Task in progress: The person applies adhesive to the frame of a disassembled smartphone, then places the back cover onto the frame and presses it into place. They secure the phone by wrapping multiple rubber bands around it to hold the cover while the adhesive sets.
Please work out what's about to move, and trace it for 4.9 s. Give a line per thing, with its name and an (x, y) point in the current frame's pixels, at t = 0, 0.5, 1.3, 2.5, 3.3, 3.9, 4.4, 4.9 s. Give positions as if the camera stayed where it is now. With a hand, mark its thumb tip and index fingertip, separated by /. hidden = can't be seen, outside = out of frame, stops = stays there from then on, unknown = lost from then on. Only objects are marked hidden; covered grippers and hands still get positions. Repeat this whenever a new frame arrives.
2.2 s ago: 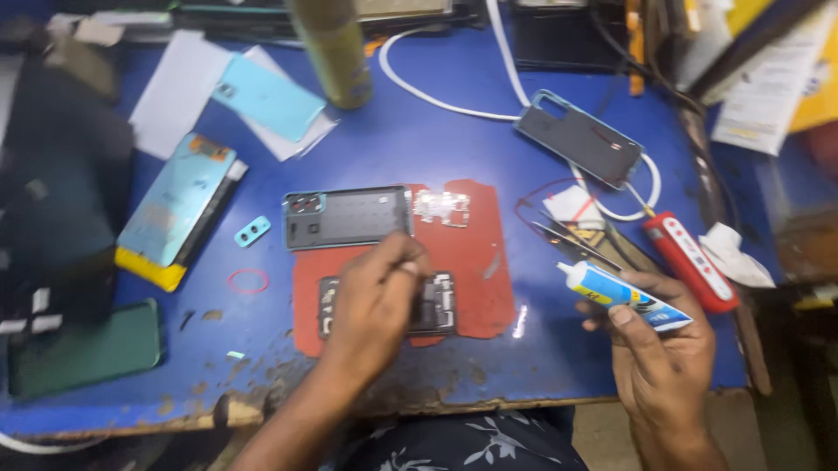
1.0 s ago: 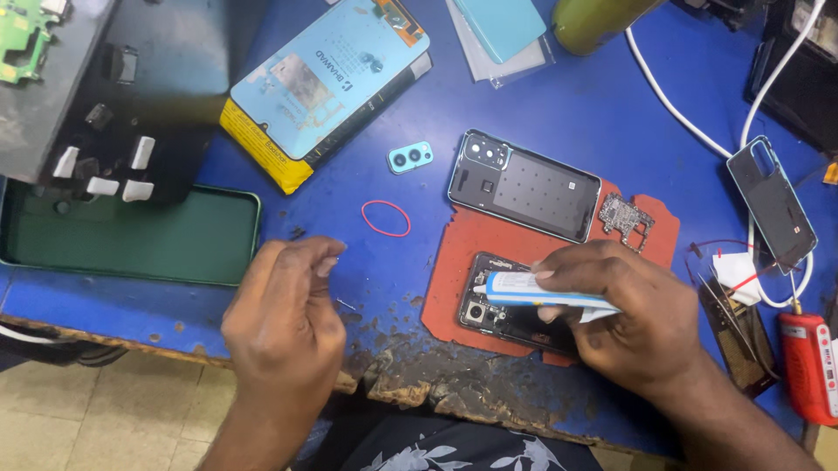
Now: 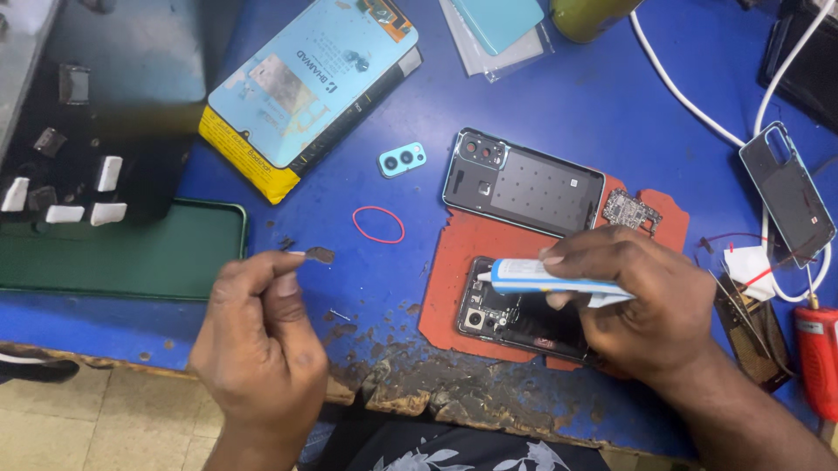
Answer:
blue and white adhesive tube: (555, 279) (555, 271) (558, 263) (595, 268) (615, 274) (629, 280) (634, 284) (649, 292)
left hand: (285, 268)/(281, 261) (275, 300)/(296, 258) (327, 263)/(314, 254) (334, 259)/(317, 251) (337, 251)/(322, 247) (335, 256)/(321, 259) (331, 260)/(317, 265) (331, 265)/(321, 268)
right hand: (556, 270)/(565, 264) (546, 269)/(563, 255) (549, 261)/(570, 250) (583, 265)/(608, 253) (609, 272)/(629, 258) (651, 278)/(648, 263) (658, 284)/(654, 268) (654, 287)/(672, 282)

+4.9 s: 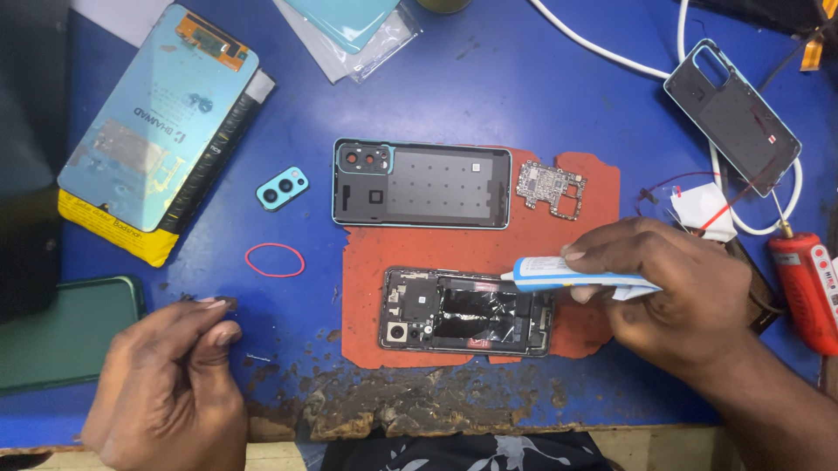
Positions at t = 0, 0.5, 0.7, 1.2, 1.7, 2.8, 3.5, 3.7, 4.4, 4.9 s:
blue and white adhesive tube: (579, 276) (611, 279) (627, 279) (656, 283) (672, 291) (665, 321) (657, 344) (652, 352) (644, 378) (638, 390)
left hand: (228, 311)/(218, 316) (245, 307)/(234, 305) (247, 311)/(239, 309) (251, 320)/(250, 312) (258, 319)/(251, 312) (253, 319)/(246, 314) (239, 326)/(236, 319) (236, 319)/(237, 320) (236, 325)/(241, 320) (235, 334)/(241, 327)
right hand: (588, 268)/(596, 263) (630, 266)/(623, 263) (641, 267)/(637, 264) (664, 270)/(667, 269) (678, 278)/(685, 273) (673, 315)/(675, 304) (671, 344)/(669, 329) (676, 355)/(664, 333) (658, 378)/(654, 360) (652, 395)/(648, 374)

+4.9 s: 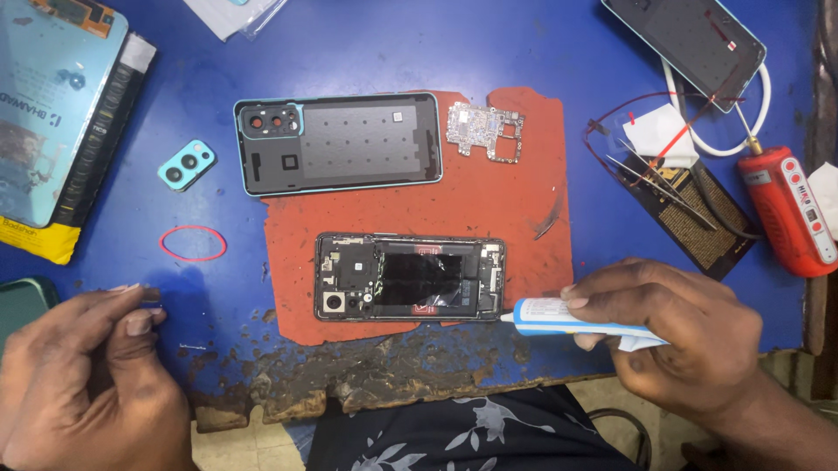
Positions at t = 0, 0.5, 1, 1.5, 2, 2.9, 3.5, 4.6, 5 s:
blue and white adhesive tube: (584, 321) (558, 319) (539, 313) (519, 307) (495, 301) (450, 293) (426, 289) (375, 284) (358, 283)
left hand: (132, 313)/(138, 306) (134, 320)/(128, 305) (125, 312)/(123, 299) (113, 297)/(110, 292) (113, 299)/(105, 289) (113, 288)/(97, 286) (109, 289)/(83, 280) (90, 289)/(67, 277) (83, 291)/(60, 278)
right hand: (603, 324)/(590, 301) (571, 317)/(560, 300) (558, 309)/(540, 295) (539, 303)/(515, 289) (509, 295)/(490, 283) (466, 282)/(443, 276) (449, 281)/(416, 274) (395, 273)/(359, 266) (382, 270)/(341, 265)

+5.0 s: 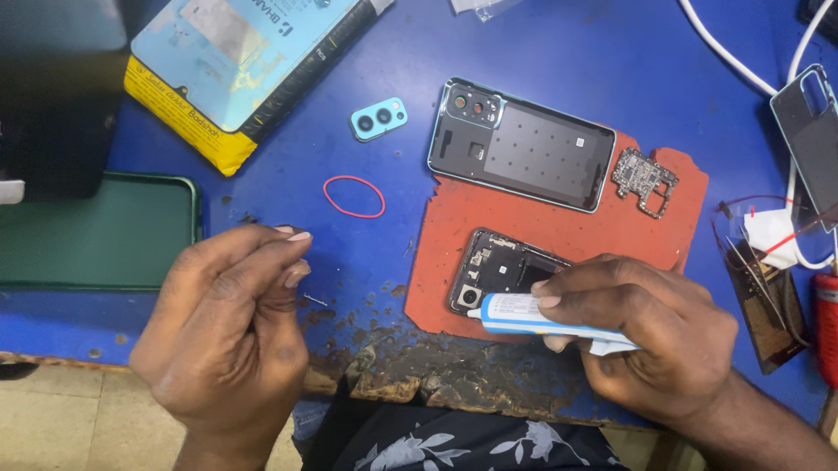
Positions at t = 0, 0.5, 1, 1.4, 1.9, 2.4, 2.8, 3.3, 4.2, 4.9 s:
blue and white adhesive tube: (554, 319) (534, 310) (535, 287) (542, 269) (556, 243) (668, 271) (775, 394) (835, 452) outside outside
small white tube cap: hidden hidden hidden hidden hidden (298, 298) (542, 348) (704, 433) (700, 411) (720, 450)
left hand: (292, 249)/(292, 231) (286, 245)/(285, 228) (279, 243)/(285, 228) (281, 243)/(282, 228) (273, 237)/(280, 217) (306, 292)/(289, 275) (595, 419)/(603, 376) outside outside outside
right hand: (568, 312)/(560, 301) (537, 303)/(541, 294) (542, 283)/(547, 271) (546, 259)/(556, 253) (552, 237)/(569, 226) (642, 263)/(675, 247) (761, 370)/(722, 322) (785, 403)/(742, 349) (832, 442)/outside (821, 448)/outside

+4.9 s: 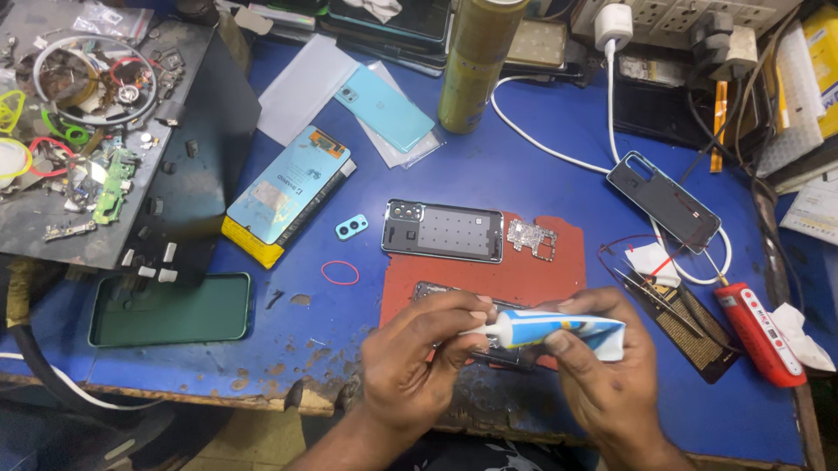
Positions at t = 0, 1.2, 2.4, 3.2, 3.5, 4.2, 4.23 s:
blue and white adhesive tube: (558, 331) (590, 184) stops
small white tube cap: (481, 330) (542, 153) stops
light blue phone back cover with black inside: (443, 232) (443, 228) (458, 308) (438, 359) (458, 413) (484, 317) (484, 318)
left hand: (485, 336)/(476, 317) (284, 284)/(277, 280) (284, 256)/(284, 235) (337, 393)/(389, 260) (354, 400)/(440, 313) (371, 312)/(365, 265) (374, 313)/(369, 264)
right hand: (560, 335)/(571, 313) (444, 262)/(430, 189) (452, 349)/(481, 271) (510, 365)/(474, 325) (539, 385)/(486, 363) (481, 352)/(461, 307) (482, 352)/(462, 308)

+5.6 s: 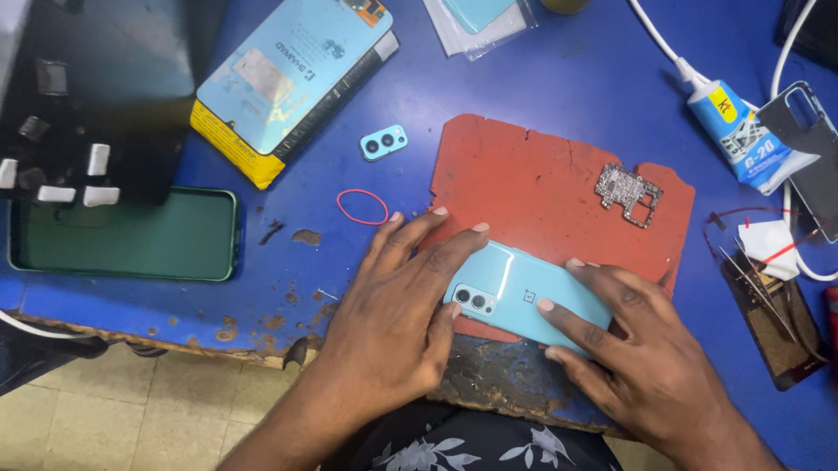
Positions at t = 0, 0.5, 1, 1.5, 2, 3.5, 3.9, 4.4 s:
light blue phone back cover with black inside: (528, 296) (527, 294) (526, 296) (524, 295) (527, 308) (596, 323) (586, 402) (609, 354)
left hand: (450, 309)/(479, 227) (448, 307)/(478, 228) (449, 307)/(478, 228) (445, 309)/(472, 226) (449, 338)/(487, 262) (473, 338)/(532, 268) (544, 379)/(549, 359) (570, 376)/(570, 337)
right hand: (552, 358)/(541, 304) (553, 353)/(542, 305) (530, 352)/(519, 304) (522, 352)/(505, 305) (528, 354)/(517, 308) (642, 348)/(633, 328) (621, 432)/(608, 409) (740, 399)/(761, 318)

